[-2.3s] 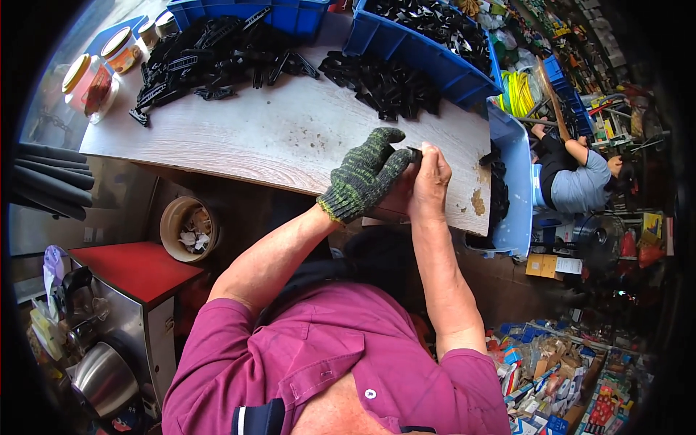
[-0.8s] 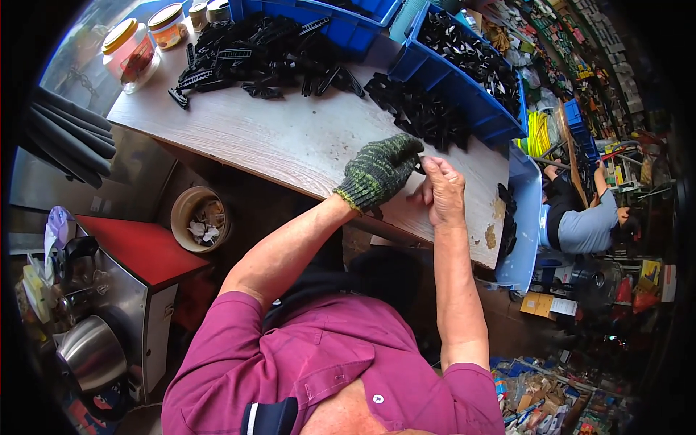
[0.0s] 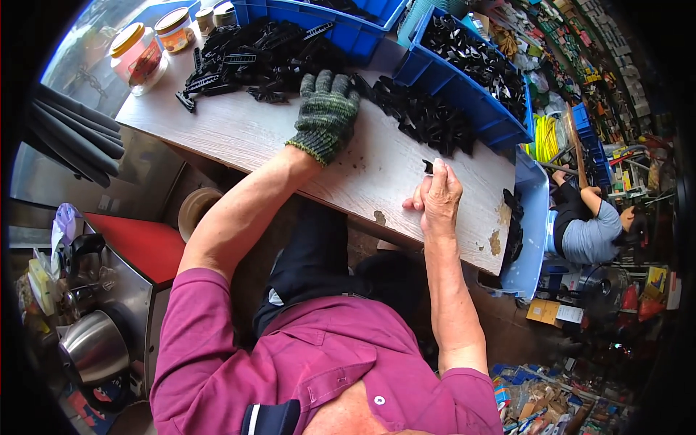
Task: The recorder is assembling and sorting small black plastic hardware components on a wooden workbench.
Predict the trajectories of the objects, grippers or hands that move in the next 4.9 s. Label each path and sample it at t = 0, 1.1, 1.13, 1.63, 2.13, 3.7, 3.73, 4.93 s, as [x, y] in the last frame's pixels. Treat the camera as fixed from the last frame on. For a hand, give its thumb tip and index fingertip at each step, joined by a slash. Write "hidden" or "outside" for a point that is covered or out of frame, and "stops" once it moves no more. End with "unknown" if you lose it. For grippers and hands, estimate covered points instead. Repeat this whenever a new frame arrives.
small black plastic cap: [428, 166] [429, 169] [429, 169] [430, 169] [430, 170] [433, 175] [434, 175] [519, 210]
long black plastic lever: hidden hidden hidden hidden hidden [419, 177] [420, 177] [510, 200]
left hand: [347, 106]/[353, 91] [371, 154]/[386, 141] [373, 156]/[389, 142] [376, 156]/[392, 145] [361, 132]/[374, 116] [410, 169]/[411, 164] [410, 168]/[411, 163] [403, 127]/[402, 123]
right hand: [438, 159]/[429, 173] [439, 161]/[431, 178] [439, 161]/[431, 178] [440, 162]/[431, 178] [439, 164]/[432, 179] [447, 167]/[432, 177] [446, 167]/[432, 177] [534, 206]/[522, 209]

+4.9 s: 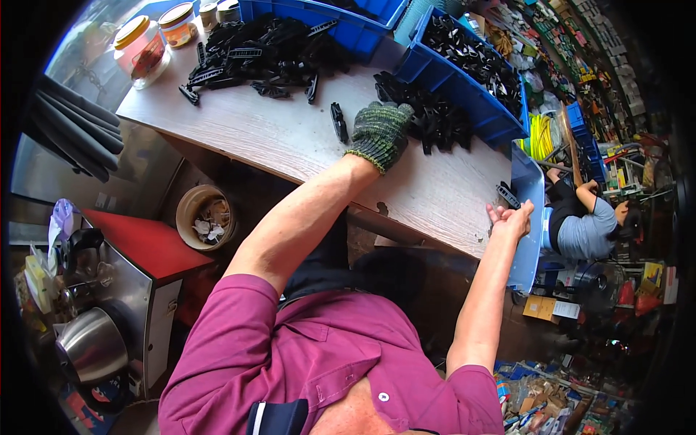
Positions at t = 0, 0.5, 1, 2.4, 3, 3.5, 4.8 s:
long black plastic lever: [339, 122] [339, 122] [339, 122] [428, 174] [438, 180] [503, 191] hidden
small black plastic cap: hidden [425, 148] [434, 170] [437, 176] [444, 183] [510, 195] hidden
left hand: [402, 123]/[401, 118] [417, 146]/[417, 127] [413, 170]/[415, 142] [421, 165]/[420, 165] [431, 175]/[431, 163] [406, 154]/[408, 145] [395, 122]/[404, 107]
right hand: [529, 199]/[519, 203] [439, 154]/[426, 161] [445, 163]/[432, 178] [452, 171]/[439, 180] [455, 177]/[447, 192] [522, 192]/[512, 199] [447, 164]/[437, 176]

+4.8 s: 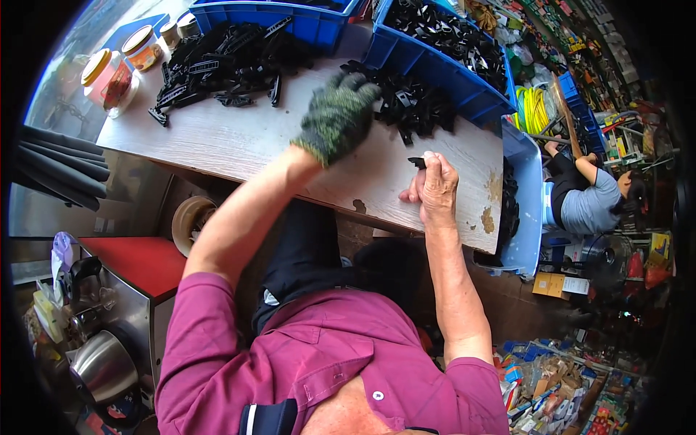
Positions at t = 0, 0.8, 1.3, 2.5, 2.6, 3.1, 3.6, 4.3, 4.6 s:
small black plastic cap: [418, 162] [424, 160] [423, 161] [434, 167] [445, 167] hidden hidden hidden hidden
left hand: [368, 112]/[375, 94] [363, 118]/[376, 103] [364, 121]/[365, 107] [416, 154]/[416, 143] [400, 137]/[402, 130] [406, 134]/[403, 130] [415, 150]/[411, 137] [285, 107]/[301, 83] [327, 134]/[350, 106]
right hand: [427, 150]/[418, 164] [436, 152]/[424, 162] [435, 153]/[425, 165] [449, 158]/[441, 174] [458, 160]/[448, 175] [480, 162]/[477, 161] [424, 151]/[419, 150] [432, 148]/[423, 164] [435, 151]/[426, 168]

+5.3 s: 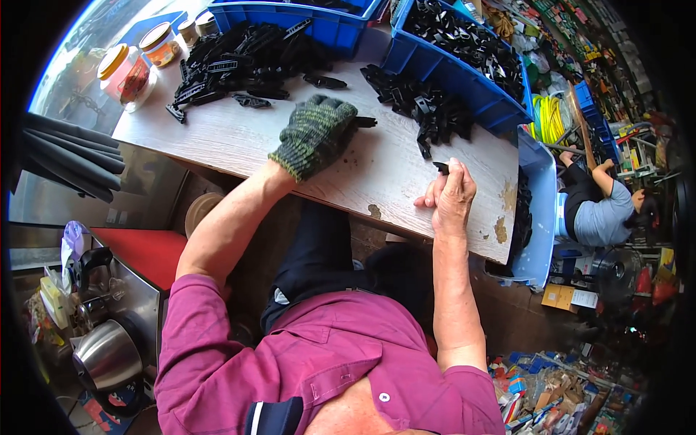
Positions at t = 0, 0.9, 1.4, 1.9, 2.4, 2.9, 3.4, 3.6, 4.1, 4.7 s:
small black plastic cap: [442, 167] [496, 182] [518, 189] hidden hidden hidden hidden hidden hidden hidden
long black plastic lever: [360, 122] [466, 161] [509, 182] hidden hidden hidden hidden hidden hidden hidden
long black plastic lever: [325, 82] [325, 82] [345, 105] [363, 128] [361, 129] [360, 130] [368, 128] [398, 148] [429, 171] [429, 177]
left hand: [351, 127]/[350, 121] [442, 178]/[441, 163] [330, 81]/[333, 74] [363, 126]/[365, 107] [388, 150]/[390, 132] [424, 172]/[422, 154] [365, 136]/[362, 116] [392, 157]/[390, 144] [423, 170]/[422, 157] [415, 165]/[419, 153]
right hand: [455, 158]/[442, 172] [461, 169]/[453, 183] [530, 184]/[518, 190] [443, 145]/[448, 153] [425, 142]/[428, 151] [429, 153]/[426, 173] [443, 156]/[432, 171] [451, 157]/[439, 172] [451, 163]/[437, 172] [454, 168]/[443, 178]

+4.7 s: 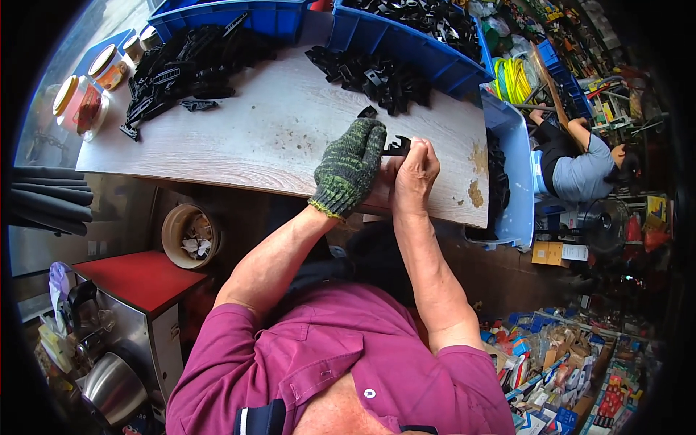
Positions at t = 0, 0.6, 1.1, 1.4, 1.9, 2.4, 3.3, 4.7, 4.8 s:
small black plastic cap: [368, 112] [368, 112] [368, 112] [368, 112] hidden hidden [384, 131] [378, 136] [378, 136]
long black plastic lever: [199, 104] [199, 104] [199, 104] [199, 104] [199, 104] [199, 104] [199, 104] [278, 128] [275, 125]
left hand: [374, 140]/[377, 127] [385, 155]/[383, 130] [388, 154]/[386, 127] [373, 131]/[372, 116] [363, 112]/[369, 106] [362, 114]/[370, 102] [383, 141]/[376, 131] [277, 134]/[280, 123] [272, 133]/[273, 123]
right hand: [416, 137]/[406, 149] [412, 138]/[406, 155] [410, 141]/[408, 159] [420, 140]/[412, 157] [528, 143]/[514, 149] [401, 120]/[403, 125] [388, 120]/[386, 134] [393, 126]/[379, 145] [393, 126]/[378, 145]

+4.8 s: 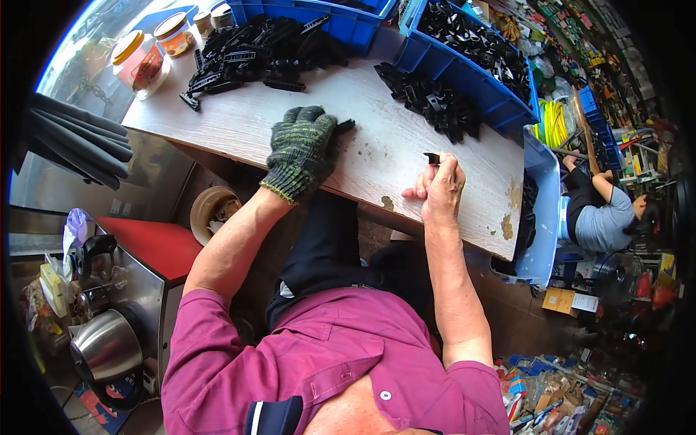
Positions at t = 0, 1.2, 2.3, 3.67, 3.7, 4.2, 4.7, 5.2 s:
long black plastic lever: [341, 128] [427, 171] [419, 168] hidden hidden hidden hidden hidden
long black plastic lever: [284, 84] [284, 84] [284, 84] [356, 118] [356, 118] [356, 117] [354, 117] [346, 117]
small black plastic cap: hidden hidden hidden [454, 138] [454, 138] [457, 146] [455, 142] [413, 162]
left hand: [335, 134]/[337, 125] [413, 173]/[416, 155] [298, 108]/[296, 89] [353, 121]/[354, 112] [353, 121]/[354, 112] [357, 120]/[352, 109] [350, 116]/[349, 103] [397, 166]/[414, 146]
right hand: [447, 151]/[431, 166] [453, 162]/[441, 174] [447, 159]/[435, 170] [456, 134]/[463, 132] [453, 134]/[461, 131] [457, 136]/[462, 139] [453, 139]/[463, 142] [409, 167]/[408, 165]

